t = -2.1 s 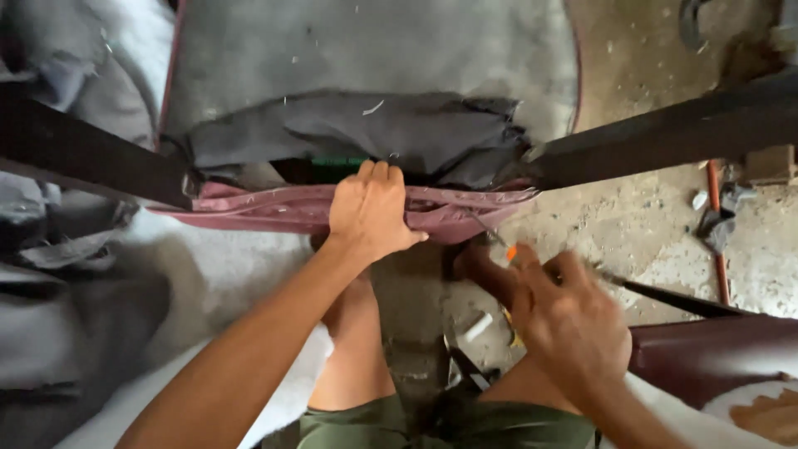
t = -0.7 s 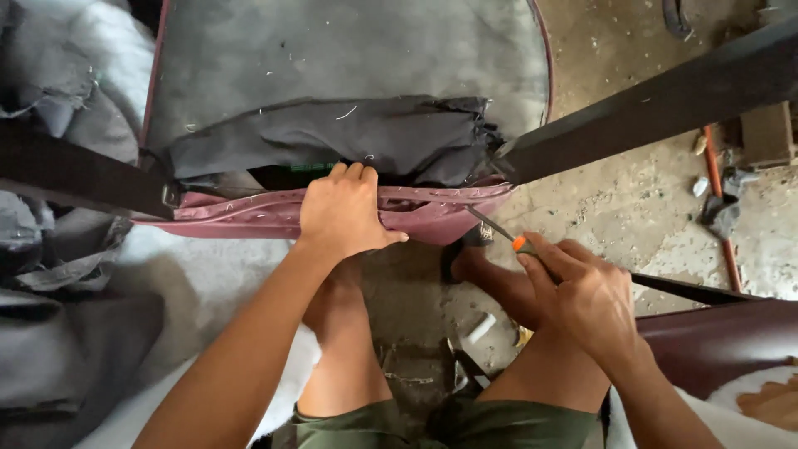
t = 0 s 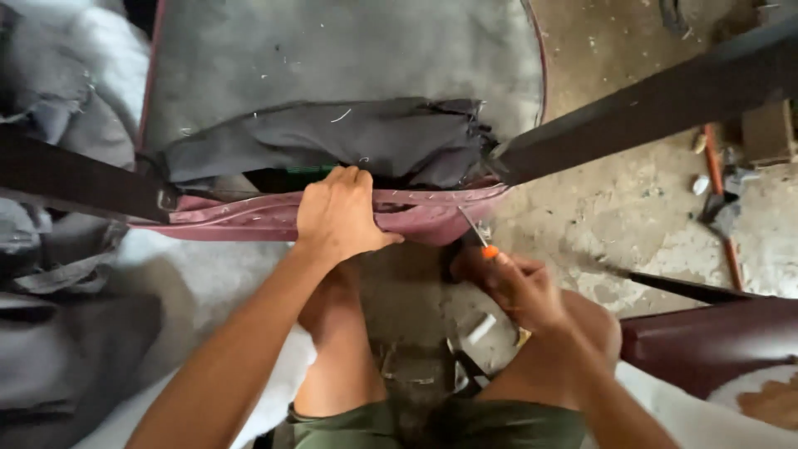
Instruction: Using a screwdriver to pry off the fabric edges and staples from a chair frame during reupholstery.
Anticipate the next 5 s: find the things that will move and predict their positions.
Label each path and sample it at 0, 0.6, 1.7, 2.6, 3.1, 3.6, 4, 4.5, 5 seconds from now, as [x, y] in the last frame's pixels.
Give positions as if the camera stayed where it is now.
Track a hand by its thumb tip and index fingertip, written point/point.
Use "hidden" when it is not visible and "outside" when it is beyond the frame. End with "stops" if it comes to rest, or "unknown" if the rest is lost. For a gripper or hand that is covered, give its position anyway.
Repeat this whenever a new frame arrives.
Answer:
orange and black screwdriver: [490, 252] [523, 258] [510, 233] [500, 243] [509, 248] [500, 245] [484, 251] [524, 235] [511, 238]
left hand: [399, 240]/[362, 196] [449, 189]/[434, 193] [440, 184]/[394, 206] [442, 182]/[400, 191] [440, 186]/[399, 196] [443, 185]/[400, 198] [438, 184]/[396, 195] stops
right hand: [498, 259]/[500, 258] [524, 269]/[531, 249] [461, 261]/[519, 226] [495, 260]/[507, 236] [506, 267]/[516, 243] [499, 262]/[510, 242] [501, 249]/[474, 261] [530, 248]/[530, 235] [508, 250]/[516, 233]

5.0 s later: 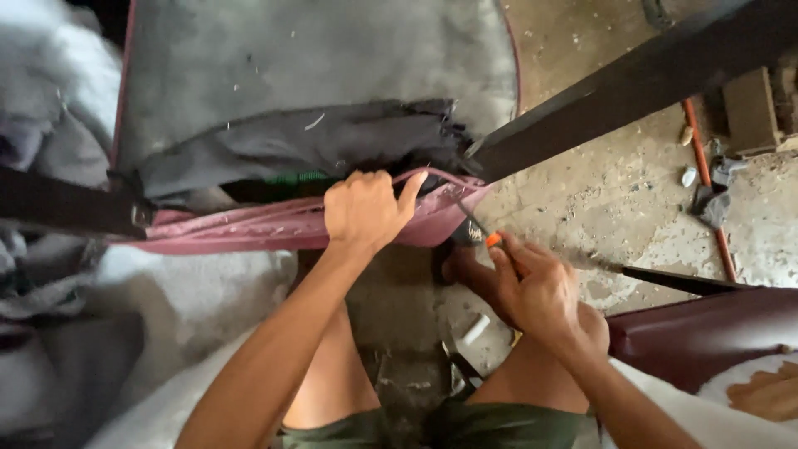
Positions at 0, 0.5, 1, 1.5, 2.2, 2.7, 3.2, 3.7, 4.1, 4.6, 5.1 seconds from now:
orange and black screwdriver: [493, 239] [493, 244] [505, 235] [525, 227] [514, 232] [510, 227] [507, 228] [501, 238] [506, 232] [502, 232] [471, 232]
right hand: [490, 251]/[498, 234] [494, 254]/[499, 241] [505, 247]/[506, 231] [537, 236]/[531, 228] [517, 242]/[521, 226] [516, 229]/[503, 226] [513, 243]/[511, 225] [509, 246]/[503, 236] [519, 245]/[502, 235] [510, 246]/[503, 225] [481, 231]/[479, 258]

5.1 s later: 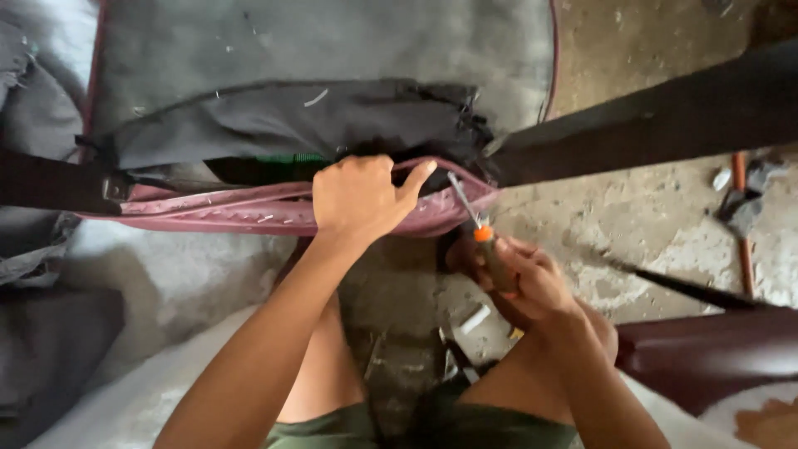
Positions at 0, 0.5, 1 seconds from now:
orange and black screwdriver: [483, 233] [529, 244] [521, 253]
right hand: [494, 234]/[489, 264] [534, 259]/[537, 240] [524, 265]/[528, 246]

